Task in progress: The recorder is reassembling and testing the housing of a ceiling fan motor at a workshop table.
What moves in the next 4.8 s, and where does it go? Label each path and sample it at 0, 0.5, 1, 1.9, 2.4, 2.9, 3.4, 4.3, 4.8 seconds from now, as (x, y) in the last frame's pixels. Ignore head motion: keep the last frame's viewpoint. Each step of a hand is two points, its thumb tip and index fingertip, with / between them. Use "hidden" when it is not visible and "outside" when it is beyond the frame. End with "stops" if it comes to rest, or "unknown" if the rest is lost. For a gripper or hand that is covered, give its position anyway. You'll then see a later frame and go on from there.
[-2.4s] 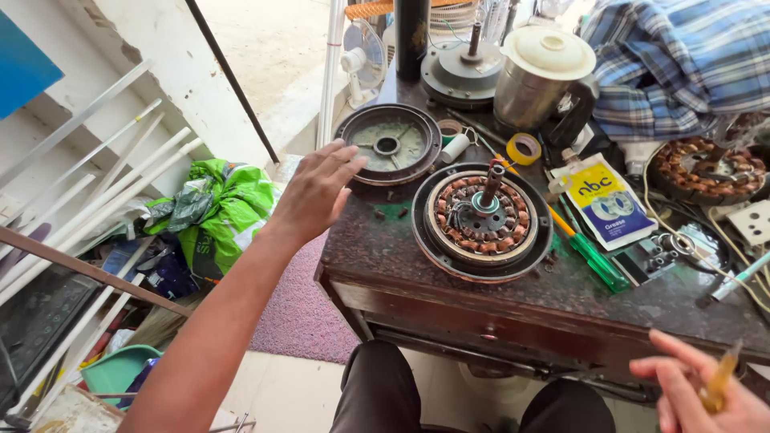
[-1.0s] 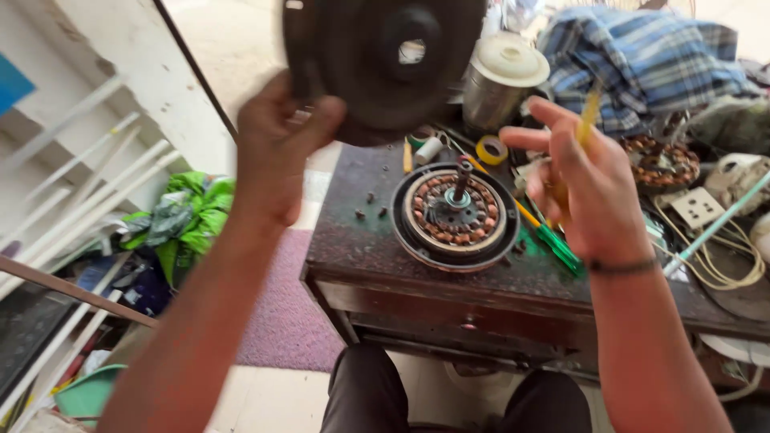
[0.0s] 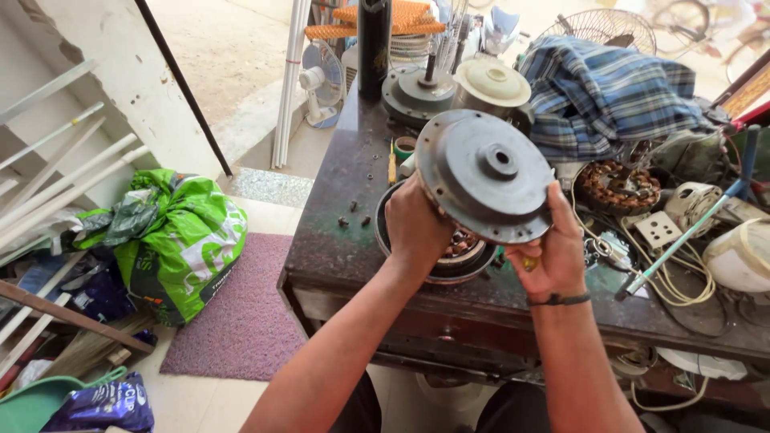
round grey fan motor cover: (486, 176) (454, 184) (454, 184) (453, 183) (451, 185) stops
yellow tester screwdriver: (528, 261) (507, 265) (507, 264) (502, 261) (506, 256) (508, 251) (511, 252) (520, 169) (523, 170)
left hand: (461, 196)/(446, 181) (440, 210)/(423, 172) (435, 207)/(432, 178) (435, 213)/(435, 188) (374, 181)/(393, 173) (387, 174)/(404, 184) (388, 174)/(403, 178) (394, 194)/(392, 174) (389, 183)/(388, 173)
right hand: (560, 185)/(525, 187) (525, 189)/(499, 190) (523, 189)/(495, 188) (520, 189)/(494, 190) (518, 188)/(493, 191) (517, 185)/(494, 194) (519, 188)/(492, 199) (503, 182)/(497, 176) (505, 180)/(499, 174)

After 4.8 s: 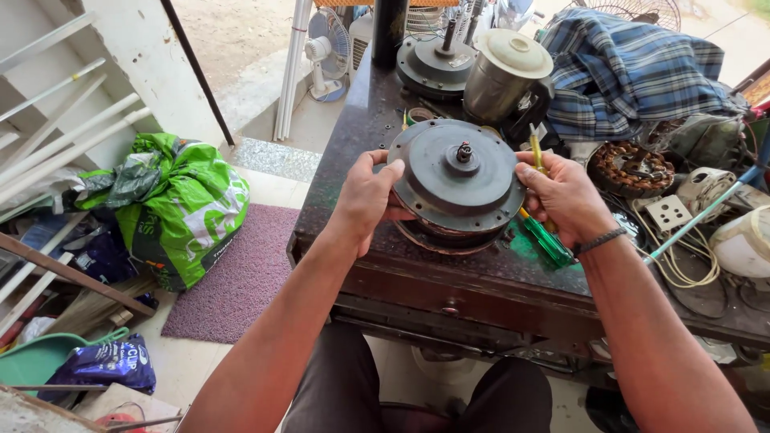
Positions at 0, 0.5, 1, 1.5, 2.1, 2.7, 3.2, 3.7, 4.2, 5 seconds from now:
round grey fan motor cover: (457, 173) (455, 179) (447, 196) (449, 199) (434, 197) (432, 194) (440, 186) (434, 178) (440, 180) (458, 169)
yellow tester screwdriver: (537, 159) (540, 181) (523, 175) (527, 174) (424, 168) (435, 138) (553, 161) (518, 176) (532, 174) (557, 150)
left hand: (399, 166)/(397, 155) (397, 148)/(401, 139) (386, 188)/(379, 181) (389, 190)/(386, 178) (388, 193)/(385, 175) (387, 188)/(382, 172) (375, 164)/(368, 154) (375, 160)/(375, 140) (384, 168)/(381, 142) (392, 156)/(392, 133)
right hand: (518, 169)/(511, 162) (516, 189)/(514, 182) (506, 187)/(501, 179) (510, 186)/(503, 177) (430, 180)/(427, 163) (437, 160)/(458, 152) (528, 175)/(523, 164) (494, 187)/(493, 189) (506, 177)/(501, 179) (526, 146)/(519, 155)

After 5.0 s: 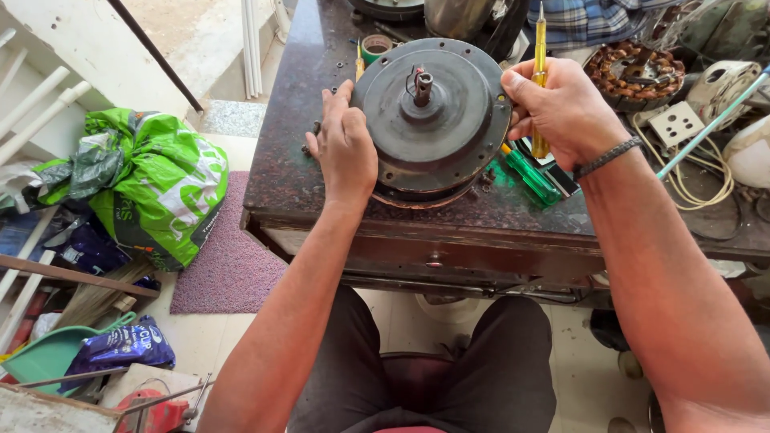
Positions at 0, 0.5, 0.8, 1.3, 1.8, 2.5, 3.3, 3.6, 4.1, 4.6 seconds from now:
round grey fan motor cover: (428, 114) (411, 116) (410, 126) (410, 132) (410, 134) (412, 138) (415, 134) (416, 137) (503, 117) (440, 135)
yellow tester screwdriver: (540, 75) (514, 102) (500, 79) (498, 83) (496, 82) (489, 81) (496, 86) (495, 84) (511, 98) (527, 113)
left hand: (349, 111)/(348, 81) (326, 82)/(331, 66) (319, 124)/(323, 100) (323, 135)/(323, 112) (324, 138)/(325, 116) (333, 164)/(323, 135) (322, 102)/(345, 86) (320, 113)/(340, 92) (326, 104)/(343, 81) (356, 101)/(363, 74)
right hand: (504, 74)/(497, 87) (483, 95)/(476, 101) (469, 84)/(468, 94) (466, 87)/(467, 98) (463, 90)/(466, 99) (458, 92)/(456, 94) (467, 102)/(460, 95) (466, 106)/(462, 100) (547, 107)/(536, 89) (495, 119)/(490, 114)

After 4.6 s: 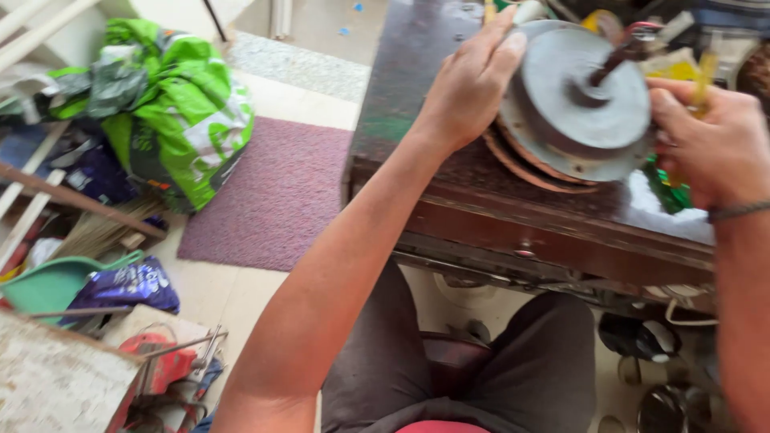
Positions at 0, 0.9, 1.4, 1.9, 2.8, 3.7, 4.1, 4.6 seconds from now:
round grey fan motor cover: (575, 101) (568, 96) (567, 89) (562, 77) (560, 93) (560, 86) stops
yellow tester screwdriver: (701, 90) (663, 142) (633, 151) (760, 79) (701, 117) (636, 141) (672, 138) (628, 161)
left hand: (516, 39)/(516, 9) (527, 55)/(509, 10) (538, 82)/(516, 19) (524, 49)/(493, 2) (532, 62)/(491, 23) (547, 103)/(520, 35) (544, 136)/(537, 83) (588, 159)/(593, 107)
right hand: (658, 92)/(643, 86) (605, 130)/(643, 89) (576, 164)/(612, 97) (719, 59)/(684, 77) (685, 120)/(670, 128) (622, 158)/(633, 149) (651, 147)/(649, 138) (622, 172)/(637, 171)

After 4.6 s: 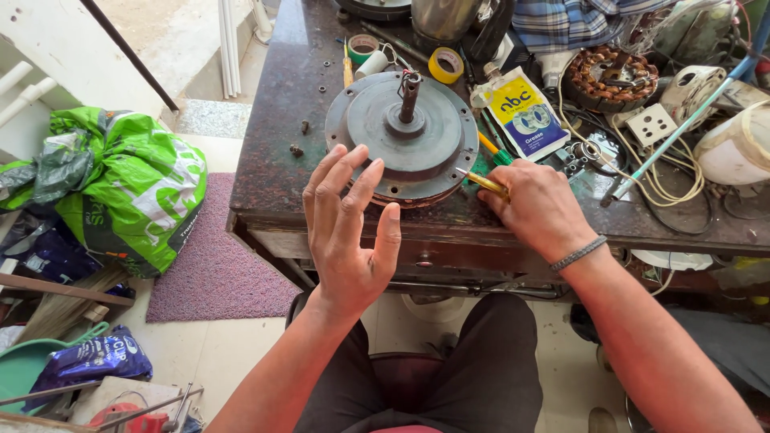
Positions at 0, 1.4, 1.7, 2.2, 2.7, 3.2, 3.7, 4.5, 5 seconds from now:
yellow tester screwdriver: (486, 183) (544, 222) (561, 205) (559, 198) (554, 198) (539, 198) (524, 184) (463, 174) (452, 165)
small dark screw: hidden (500, 209) (504, 213) (501, 211) (499, 214) (489, 214) (478, 188) hidden hidden
left hand: (394, 202)/(377, 163) (493, 209)/(505, 215) (491, 206)/(499, 208) (487, 207)/(495, 208) (490, 217)/(492, 214) (478, 214)/(488, 215) (469, 217)/(478, 200) (420, 212)/(365, 143) (419, 213)/(364, 144)
right hand: (482, 193)/(497, 190) (514, 217)/(514, 203) (516, 219)/(514, 206) (515, 213)/(513, 205) (516, 215)/(509, 209) (497, 218)/(495, 208) (488, 195)/(491, 181) (462, 179)/(452, 170) (441, 185)/(460, 167)

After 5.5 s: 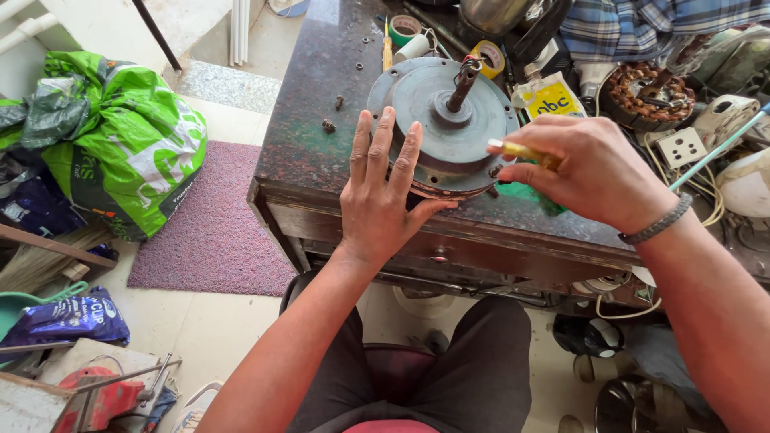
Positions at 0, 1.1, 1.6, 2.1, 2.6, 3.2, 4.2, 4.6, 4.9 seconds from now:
yellow tester screwdriver: (526, 152) (517, 159) (510, 157) (516, 156) (596, 130) (615, 115) (561, 99) (564, 110) (562, 108)
right hand: (497, 176)/(501, 146) (498, 174)/(509, 163) (494, 174)/(510, 163) (496, 174)/(511, 163) (617, 159)/(615, 119) (610, 97)/(657, 31) (566, 83)/(598, 22) (576, 106)/(596, 74) (542, 96)/(587, 44)

